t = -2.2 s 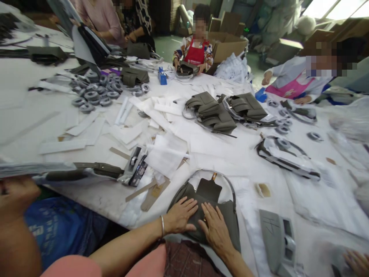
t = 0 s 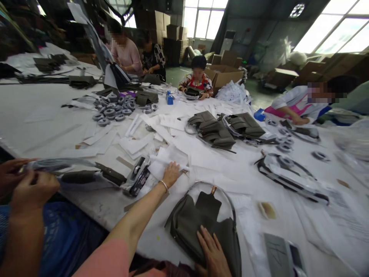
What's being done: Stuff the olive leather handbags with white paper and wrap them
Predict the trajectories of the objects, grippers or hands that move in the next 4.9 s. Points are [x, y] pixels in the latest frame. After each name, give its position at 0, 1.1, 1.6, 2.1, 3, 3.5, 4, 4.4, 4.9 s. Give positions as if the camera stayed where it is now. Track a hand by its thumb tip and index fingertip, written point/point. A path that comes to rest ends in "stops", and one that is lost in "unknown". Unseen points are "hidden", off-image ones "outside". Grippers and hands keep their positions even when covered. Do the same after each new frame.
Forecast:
olive leather handbag: [203, 231] [203, 243] [204, 237] stops
translucent white paper sheet: [169, 162] [214, 227] [210, 228] [207, 226] [206, 228] [206, 228] [207, 225] [206, 228] [206, 230]
left hand: [175, 173]/[179, 166] [199, 245]/[209, 246] [197, 252]/[201, 248] unknown
right hand: [202, 265]/[196, 233] [203, 267]/[203, 252] [205, 236]/[200, 232] [203, 239]/[201, 241] [206, 245]/[204, 249] [207, 242]/[205, 246] [211, 246]/[206, 244] [207, 249]/[205, 254] [208, 243]/[205, 246]

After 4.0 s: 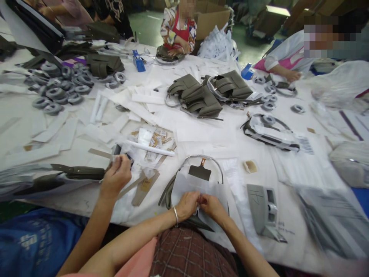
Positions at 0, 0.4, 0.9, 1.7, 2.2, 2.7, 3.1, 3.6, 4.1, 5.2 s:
olive leather handbag: [195, 202] [195, 202] [195, 202] [195, 202] [195, 202] [195, 202] [195, 202] [195, 202] [198, 203] [195, 212]
translucent white paper sheet: [198, 193] [198, 196] [198, 197] [199, 197] [198, 196] [199, 205] [198, 208] [199, 212] [199, 212] [196, 207]
left hand: [196, 197]/[194, 196] [194, 209]/[199, 206] [196, 208]/[200, 202] [192, 212]/[194, 198] [197, 215]/[197, 204] [197, 194]/[200, 190] [194, 196]/[195, 185] [197, 200]/[192, 195] [197, 203]/[192, 194] [194, 219]/[199, 220]
right hand: [204, 206]/[199, 206] [201, 209]/[199, 213] [201, 205]/[198, 208] [201, 207]/[198, 209] [199, 207]/[197, 212] [201, 182]/[199, 185] [201, 188]/[201, 192] [197, 191]/[199, 197] [203, 169]/[203, 165] [199, 204]/[196, 204]

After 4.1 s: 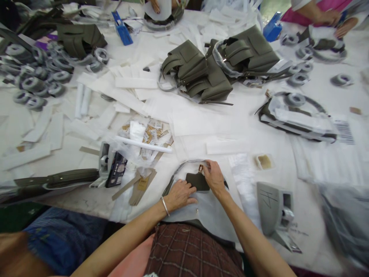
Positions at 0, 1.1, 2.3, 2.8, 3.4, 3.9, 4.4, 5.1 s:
olive leather handbag: [197, 209] [193, 217] [195, 217] stops
left hand: [197, 203]/[192, 193] [193, 223]/[199, 224] [195, 221]/[191, 216] [199, 218]/[194, 206] [198, 219]/[194, 208] [192, 229]/[195, 218] [190, 232]/[192, 228] [194, 215]/[196, 215]
right hand: [205, 166]/[205, 161] [199, 204]/[196, 205] [198, 204]/[196, 202] [199, 200]/[198, 199] [199, 210]/[201, 210] [197, 211]/[199, 211] [196, 217]/[199, 216] [195, 218]/[200, 212]

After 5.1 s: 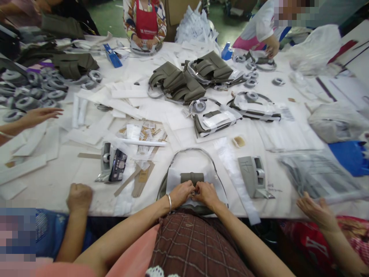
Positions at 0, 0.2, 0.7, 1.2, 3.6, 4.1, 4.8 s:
olive leather handbag: [192, 192] [192, 191] [192, 190] [192, 189] [190, 170] stops
white paper strip: hidden hidden hidden hidden [114, 106] [121, 105] [168, 105]
left hand: [192, 194]/[194, 194] [193, 193]/[195, 194] [193, 194]/[194, 193] [196, 193]/[196, 189] [163, 145]/[164, 146] [132, 112]/[133, 115] [160, 125]/[163, 123]

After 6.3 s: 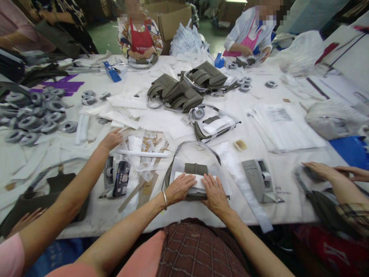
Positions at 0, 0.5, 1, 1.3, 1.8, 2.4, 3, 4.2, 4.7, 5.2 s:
left hand: [189, 189]/[196, 184] [194, 195]/[197, 185] [174, 170]/[173, 165] [173, 168]/[172, 166] [176, 163]/[176, 163] [197, 189]/[197, 178] [201, 199]/[200, 184] [197, 194]/[203, 184] [197, 196]/[204, 187] [200, 195]/[205, 187]
right hand: [200, 197]/[201, 180] [200, 196]/[199, 179] [201, 198]/[199, 178] [202, 196]/[199, 178] [202, 196]/[198, 178] [200, 198]/[198, 181] [205, 195]/[200, 182] [211, 193]/[203, 180] [204, 197]/[202, 181] [218, 201]/[218, 206]

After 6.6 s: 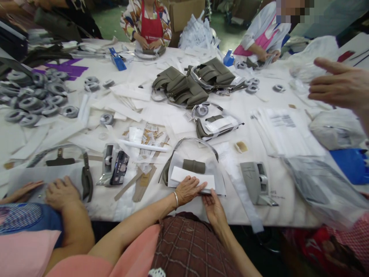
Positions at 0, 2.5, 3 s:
olive leather handbag: [193, 177] [177, 159] [177, 159]
translucent white paper sheet: [194, 173] [178, 158] hidden
left hand: [200, 193]/[206, 183] [145, 145]/[149, 142] [146, 154]/[149, 154]

